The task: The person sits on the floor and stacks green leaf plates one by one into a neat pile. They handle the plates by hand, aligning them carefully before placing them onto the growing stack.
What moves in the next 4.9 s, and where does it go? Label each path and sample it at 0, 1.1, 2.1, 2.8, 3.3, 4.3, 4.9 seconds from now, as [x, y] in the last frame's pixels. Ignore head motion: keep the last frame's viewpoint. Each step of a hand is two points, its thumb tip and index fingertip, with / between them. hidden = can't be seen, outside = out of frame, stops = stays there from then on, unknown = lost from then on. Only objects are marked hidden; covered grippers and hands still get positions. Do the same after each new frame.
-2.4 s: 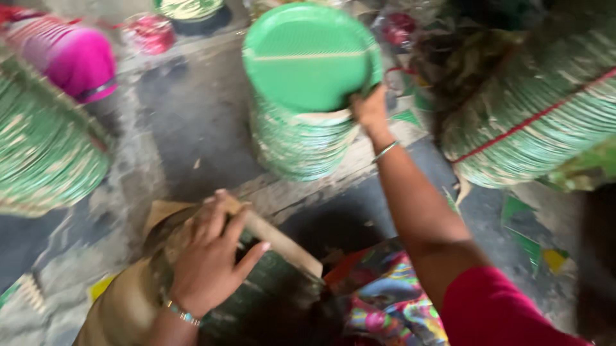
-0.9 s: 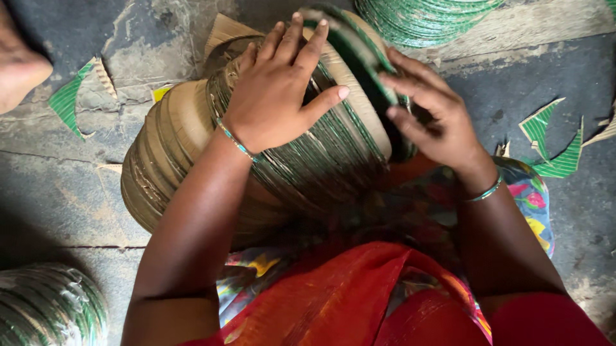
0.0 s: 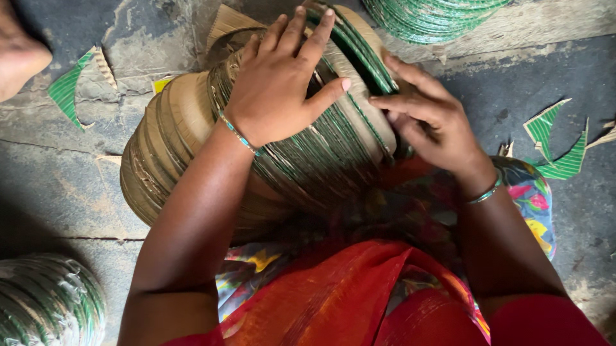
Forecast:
stack of green leaf plates: [274, 130] [265, 124] [260, 122] [264, 121] [271, 121] [259, 121] [261, 119]
left hand: [347, 85]/[327, 11] [331, 66]/[322, 3] [327, 68]/[322, 10] [334, 65]/[323, 9] [309, 96]/[274, 34] [300, 90]/[266, 26] [301, 89]/[265, 27]
right hand: [392, 116]/[374, 105] [365, 144]/[364, 96] [360, 137]/[354, 109] [361, 133]/[357, 107] [366, 115]/[364, 86] [336, 145]/[347, 88] [370, 114]/[348, 99]

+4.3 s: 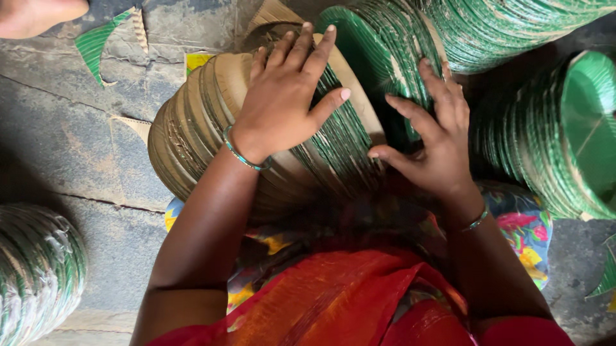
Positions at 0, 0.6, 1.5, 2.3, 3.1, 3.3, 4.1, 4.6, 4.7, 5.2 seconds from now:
stack of green leaf plates: [300, 113] [301, 112] [299, 112] [302, 113] [306, 113] [324, 108] [333, 104] [329, 102] [329, 100] [334, 100]
left hand: [346, 93]/[328, 26] [348, 92]/[326, 27] [349, 95]/[333, 29] [352, 99]/[334, 35] [349, 96]/[328, 33] [351, 96]/[328, 34] [304, 116]/[269, 66] [307, 120]/[275, 69] stops
right hand: [368, 152]/[391, 100] [404, 129]/[388, 110] [388, 133]/[387, 100] [365, 152]/[369, 127] [380, 140]/[358, 130] [349, 161]/[361, 129] [384, 121]/[365, 118] [335, 151]/[336, 128] [337, 152]/[340, 132] [347, 147]/[351, 130]

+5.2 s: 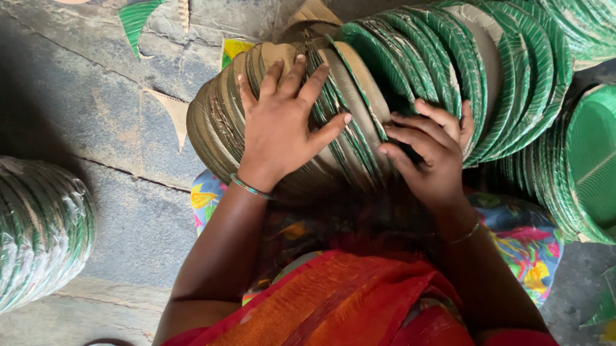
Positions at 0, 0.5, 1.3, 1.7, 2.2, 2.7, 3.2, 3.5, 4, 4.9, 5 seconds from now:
stack of green leaf plates: [375, 101] [374, 100] [375, 100] [375, 100] [375, 100] [378, 101] [375, 100] [377, 100] [386, 97] [409, 96] [411, 94]
left hand: [348, 120]/[322, 66] [349, 119]/[326, 65] [348, 114]/[326, 58] [349, 113]/[317, 55] [334, 105]/[326, 61] [328, 111]/[328, 60] [330, 113]/[331, 62] [333, 108]/[330, 61] [300, 89]/[287, 53] [350, 90]/[305, 41] [353, 90]/[309, 37]
right hand: [380, 149]/[387, 133] [375, 153]/[385, 125] [374, 152]/[374, 131] [369, 164]/[379, 131] [362, 172]/[375, 140] [361, 169]/[382, 138] [389, 142]/[378, 128] [369, 157]/[371, 130] [358, 160]/[387, 114] [390, 127]/[387, 105] [393, 134]/[376, 116]

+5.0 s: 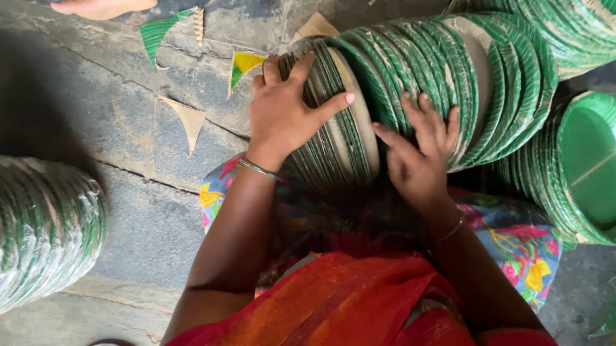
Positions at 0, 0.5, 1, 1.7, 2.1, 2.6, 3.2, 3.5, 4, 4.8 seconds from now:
stack of green leaf plates: [408, 104] [408, 100] [407, 96] [406, 95] [407, 96] [406, 94] [407, 96] [407, 96] [405, 93] [404, 89]
left hand: [351, 102]/[307, 51] [342, 104]/[305, 52] [340, 97]/[307, 50] [339, 98]/[304, 50] [333, 92]/[306, 50] [330, 95]/[310, 52] [329, 100]/[312, 53] [332, 98]/[312, 53] stops
right hand: [392, 143]/[375, 125] [375, 147]/[378, 121] [358, 158]/[367, 129] [383, 148]/[365, 134] [383, 149]/[361, 135] [382, 152]/[357, 134] [381, 148]/[350, 140] [383, 153]/[353, 138] [386, 148]/[364, 122] [382, 150]/[359, 132]

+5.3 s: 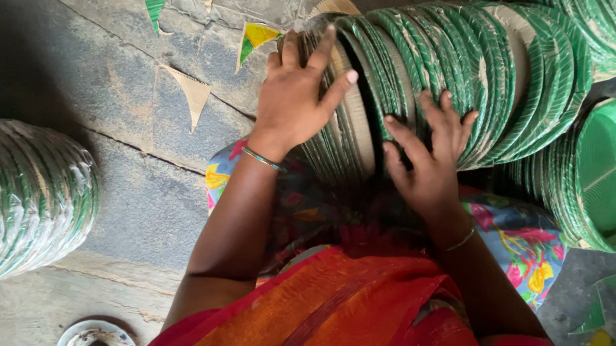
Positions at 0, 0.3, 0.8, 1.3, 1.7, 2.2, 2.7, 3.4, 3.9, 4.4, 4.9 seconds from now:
left hand: [352, 79]/[326, 28] [339, 73]/[318, 30] [343, 74]/[328, 28] [333, 75]/[319, 32] [334, 74]/[317, 30] [333, 73]/[317, 28] [333, 73]/[317, 28] [342, 70]/[314, 25] [323, 58]/[310, 25] [322, 57]/[311, 24] [328, 56]/[310, 20]
right hand: [387, 147]/[387, 123] [373, 157]/[378, 134] [366, 158]/[376, 135] [371, 157]/[378, 138] [384, 151]/[382, 136] [382, 151]/[379, 135] [376, 153]/[378, 136] [357, 164]/[369, 134] [383, 149]/[365, 131] [380, 146]/[363, 132] [368, 154]/[351, 138]

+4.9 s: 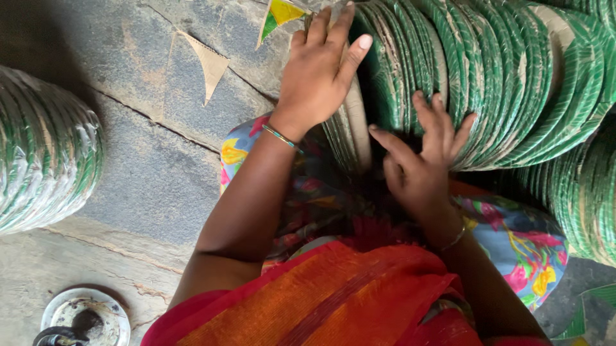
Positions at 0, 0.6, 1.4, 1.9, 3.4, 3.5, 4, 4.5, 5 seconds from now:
stack of green leaf plates: [464, 83] [462, 85] [459, 84] [461, 83] [490, 89] [494, 84] [425, 86] [460, 8] outside
left hand: [364, 46]/[348, 5] [367, 41]/outside [360, 37]/outside [356, 35]/outside [341, 31]/[332, 18] [321, 37]/[345, 36] [333, 88]/[339, 99] [571, 50]/outside [489, 15]/outside
right hand: [388, 150]/[374, 133] [360, 156]/[376, 131] [357, 157]/[371, 133] [357, 157]/[370, 139] [375, 150]/[381, 136] [381, 166]/[387, 141] outside/[561, 107] [465, 103]/[442, 86] outside

